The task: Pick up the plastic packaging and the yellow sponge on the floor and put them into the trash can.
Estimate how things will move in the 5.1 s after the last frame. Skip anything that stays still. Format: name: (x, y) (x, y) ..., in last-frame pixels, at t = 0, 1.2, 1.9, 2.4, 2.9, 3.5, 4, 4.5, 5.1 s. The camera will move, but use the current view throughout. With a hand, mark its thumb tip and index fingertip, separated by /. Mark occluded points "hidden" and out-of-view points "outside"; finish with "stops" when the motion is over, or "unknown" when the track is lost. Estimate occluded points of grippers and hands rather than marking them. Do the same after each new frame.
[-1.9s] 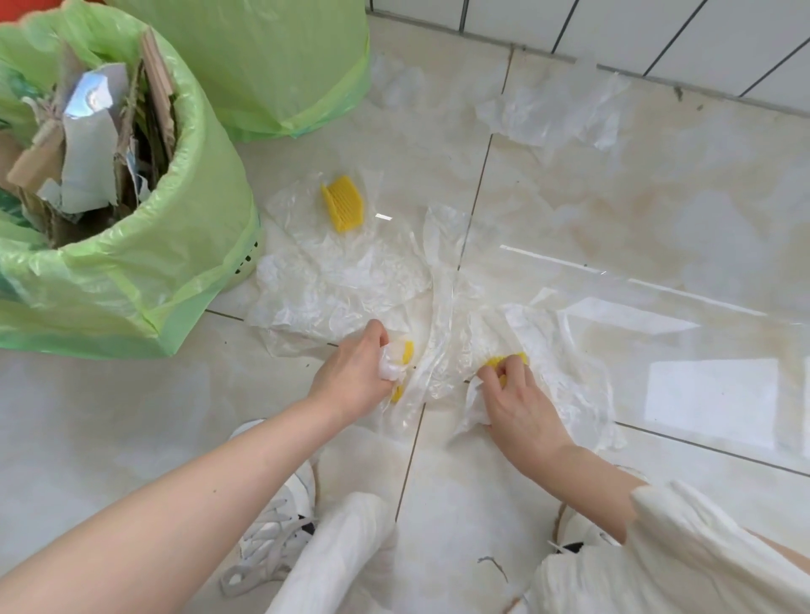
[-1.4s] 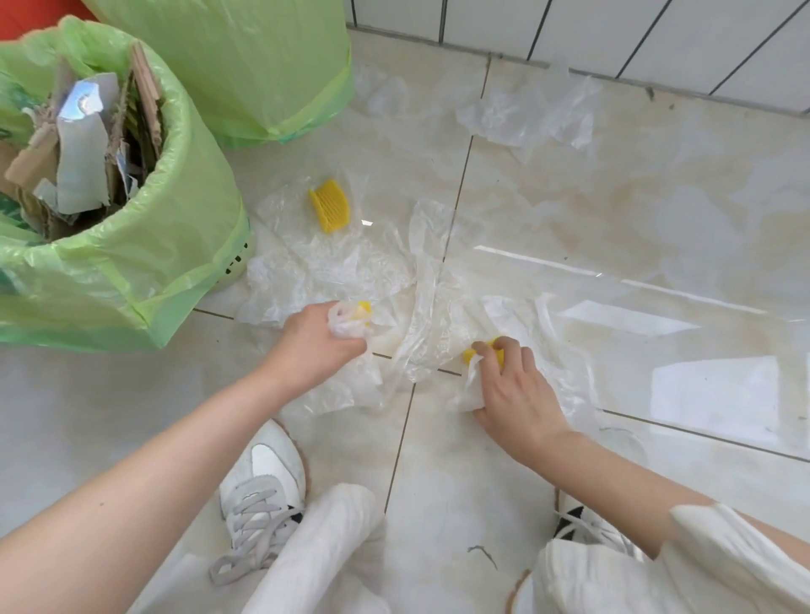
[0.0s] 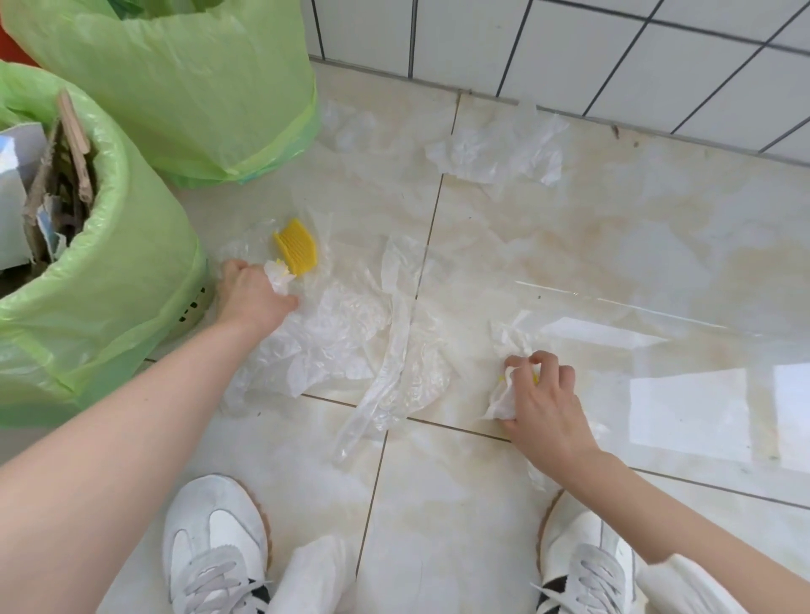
crumpled plastic wrap with yellow foam net: (277, 276) (270, 133) outside outside outside outside stops
crumpled plastic wrap with yellow foam net: (513, 380) (462, 176) outside outside (180, 0) outside stops
yellow foam net sponge: (296, 247) (296, 247) (296, 247) (296, 247) (296, 247) (296, 247) (296, 247) (384, 214) (477, 140)
small clear plastic scrap: (348, 128) (348, 128) (348, 128) (348, 128) (348, 128) (348, 128) (348, 128) (346, 117) (362, 170)
thin clear plastic bag: (501, 148) (501, 148) (501, 148) (501, 148) (501, 148) (501, 148) (501, 148) (501, 148) (540, 125)
left hand: (298, 294)/(258, 278) (248, 152)/(241, 148) outside outside (207, 54)/outside outside (362, 110)/(370, 102) (353, 162)/(363, 139) (348, 175)/(354, 170)
right hand: (515, 421)/(514, 377) (456, 187)/(426, 148) outside outside (209, 10)/outside outside (393, 138)/(383, 124) (417, 234)/(386, 226) (483, 169)/(491, 106)

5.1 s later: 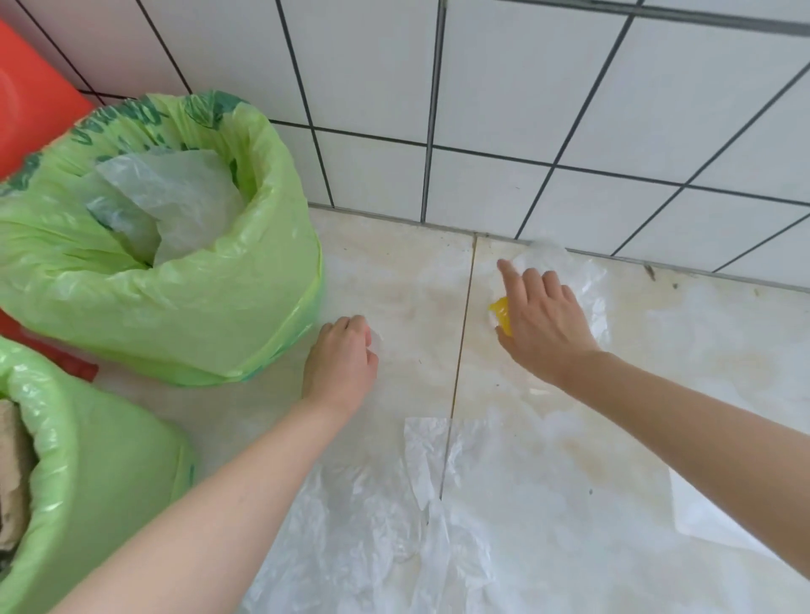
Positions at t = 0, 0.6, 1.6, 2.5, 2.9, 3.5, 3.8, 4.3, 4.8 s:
yellow foam net sponge: (502, 315) (553, 368) outside outside (466, 585) (568, 430) (574, 343) (572, 320) (578, 301)
small clear plastic scrap: (373, 339) (319, 419) hidden hidden hidden hidden hidden hidden hidden
crumpled clear plastic sheet: (335, 538) (335, 538) (309, 546) (308, 553) (325, 554) (389, 478) (458, 461) (453, 480) (450, 479)
long clear plastic wrapper: (439, 513) (439, 513) (420, 567) (445, 541) (436, 529) (521, 377) (518, 321) (537, 317) (532, 303)
thin clear plastic bag: (570, 285) (551, 306) (560, 309) (560, 309) (560, 309) (560, 309) (573, 292) (596, 282) (598, 287)
left hand: (357, 346)/(364, 338) (289, 414)/(302, 431) (287, 593)/(267, 525) (264, 602)/(270, 552) (290, 583)/outside (359, 489)/(345, 506) (437, 473)/(467, 413) (440, 485)/(447, 445) (437, 483)/(444, 447)
right hand: (508, 333)/(514, 269) (552, 374)/(550, 364) outside outside/(443, 593) (469, 588)/(463, 595) (529, 431)/(568, 459) (555, 351)/(575, 361) (577, 338)/(585, 329) (579, 320)/(592, 281)

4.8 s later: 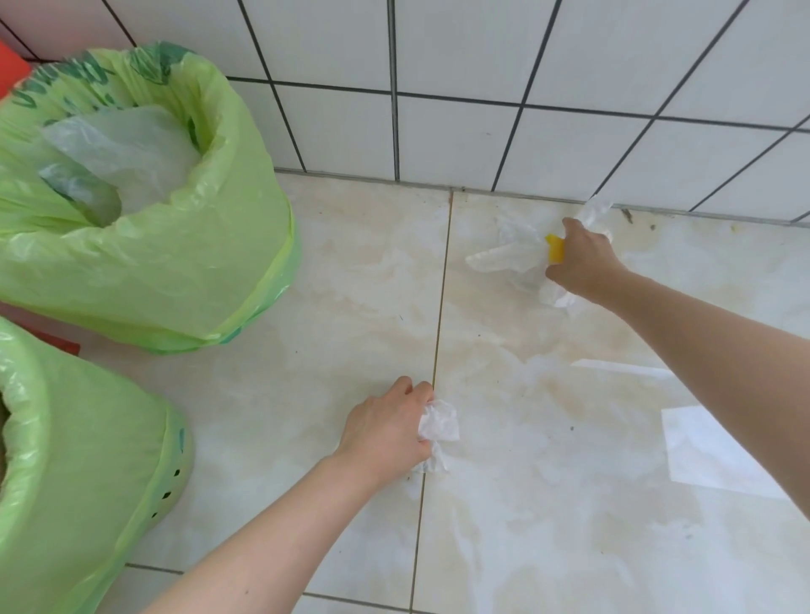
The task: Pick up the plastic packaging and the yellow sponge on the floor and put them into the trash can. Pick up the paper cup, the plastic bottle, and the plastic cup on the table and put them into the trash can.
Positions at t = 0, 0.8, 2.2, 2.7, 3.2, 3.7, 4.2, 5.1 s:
yellow foam net sponge: (556, 248) (525, 285) (106, 47) (148, 145) (113, 156) (170, 197) (91, 148) (91, 148)
crumpled clear plastic sheet: (437, 428) (434, 425) (34, 133) (118, 223) (108, 197) (112, 174) (15, 153) (15, 153)
long clear plastic wrapper: (513, 257) (497, 284) (47, 6) (68, 105) (37, 115) hidden hidden hidden
thin clear plastic bag: (576, 234) (541, 308) (160, 150) (153, 160) (156, 183) hidden hidden hidden
left hand: (423, 430)/(428, 397) (418, 430)/(422, 410) outside (101, 178)/(107, 166) (96, 196)/(109, 153) (154, 237)/(152, 242) unknown
right hand: (557, 266)/(568, 227) (536, 283)/(525, 273) (79, 76)/(86, 88) (138, 183)/(148, 113) (92, 132)/(138, 154) (174, 192)/(193, 184) outside unknown

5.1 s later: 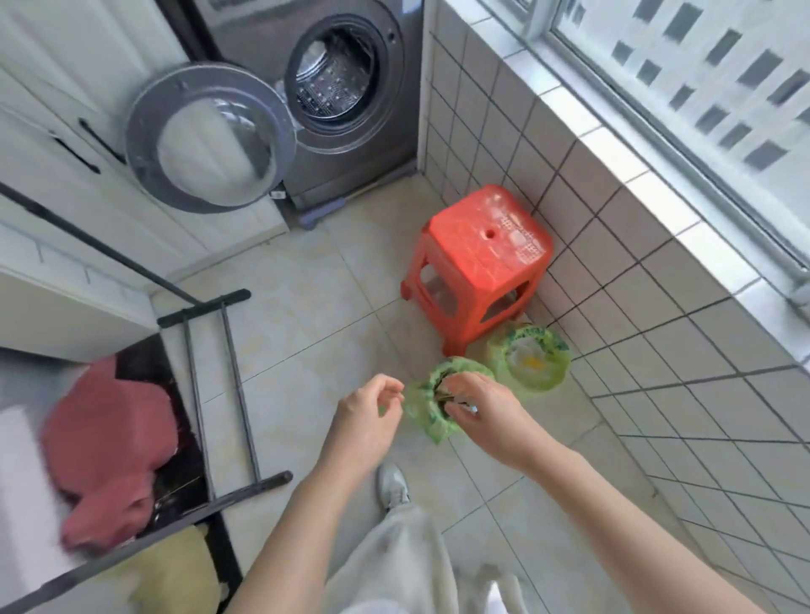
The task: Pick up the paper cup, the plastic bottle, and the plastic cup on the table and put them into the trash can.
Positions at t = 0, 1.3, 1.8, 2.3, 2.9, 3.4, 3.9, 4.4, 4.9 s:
crushed brown paper cup: hidden outside outside outside outside outside (193, 19) (368, 253) (438, 348)
flattened brown paper cup: hidden outside outside outside outside outside (238, 19) (424, 313) (463, 393)
left hand: (395, 399)/(405, 393) outside outside outside outside outside (189, 5)/outside (380, 233)/(382, 236) (437, 343)/(442, 334)
right hand: (449, 402)/(445, 381) outside outside outside outside outside (232, 5)/(240, 29) (431, 320)/(427, 316) (463, 392)/(473, 404)

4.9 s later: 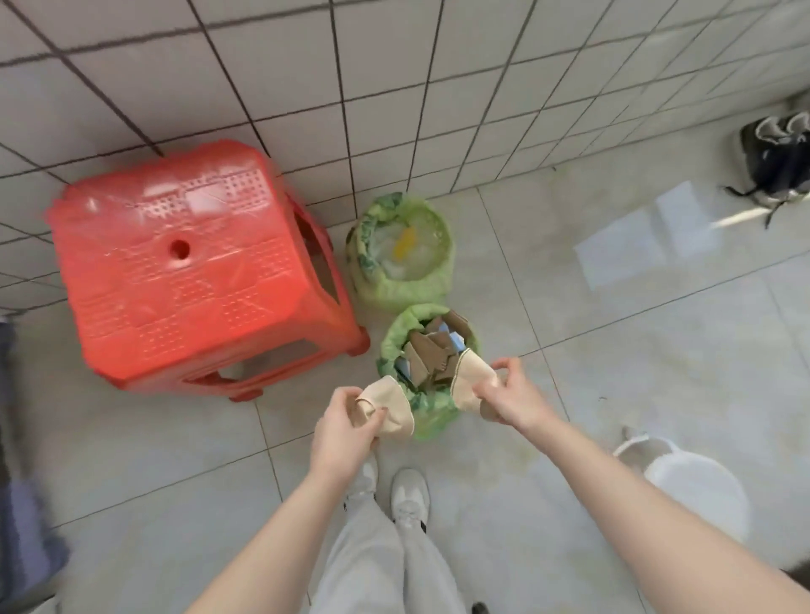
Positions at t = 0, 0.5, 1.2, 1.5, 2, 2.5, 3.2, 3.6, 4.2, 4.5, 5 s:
crushed brown paper cup: (386, 405) (403, 352) (414, 367) stops
flattened brown paper cup: (473, 382) (435, 368) (440, 378) stops
left hand: (385, 413)/(367, 395) (405, 347)/(394, 332) (392, 361)/(398, 357) (331, 360)/(343, 354) unknown
right hand: (475, 385)/(490, 368) (440, 362)/(446, 352) (461, 355)/(456, 348) (395, 356)/(382, 342) unknown

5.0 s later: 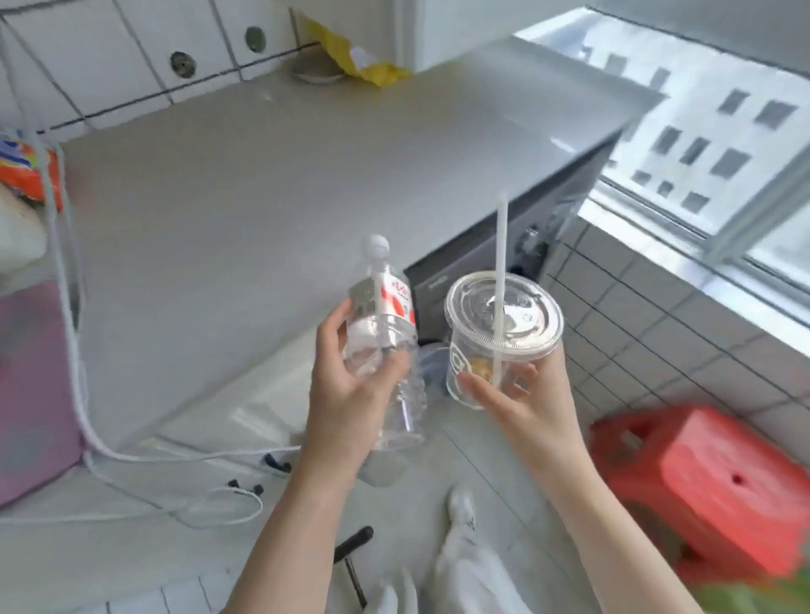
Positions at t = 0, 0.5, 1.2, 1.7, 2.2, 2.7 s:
clear plastic bottle with red label: (385, 344) (672, 462) outside outside outside (798, 600)
clear plastic cup with straw: (499, 337) outside outside outside outside outside
left hand: (409, 351)/(361, 293) (744, 514)/(698, 410) outside outside outside outside/(804, 577)
right hand: (452, 379)/(503, 325) (799, 577)/outside outside outside outside outside

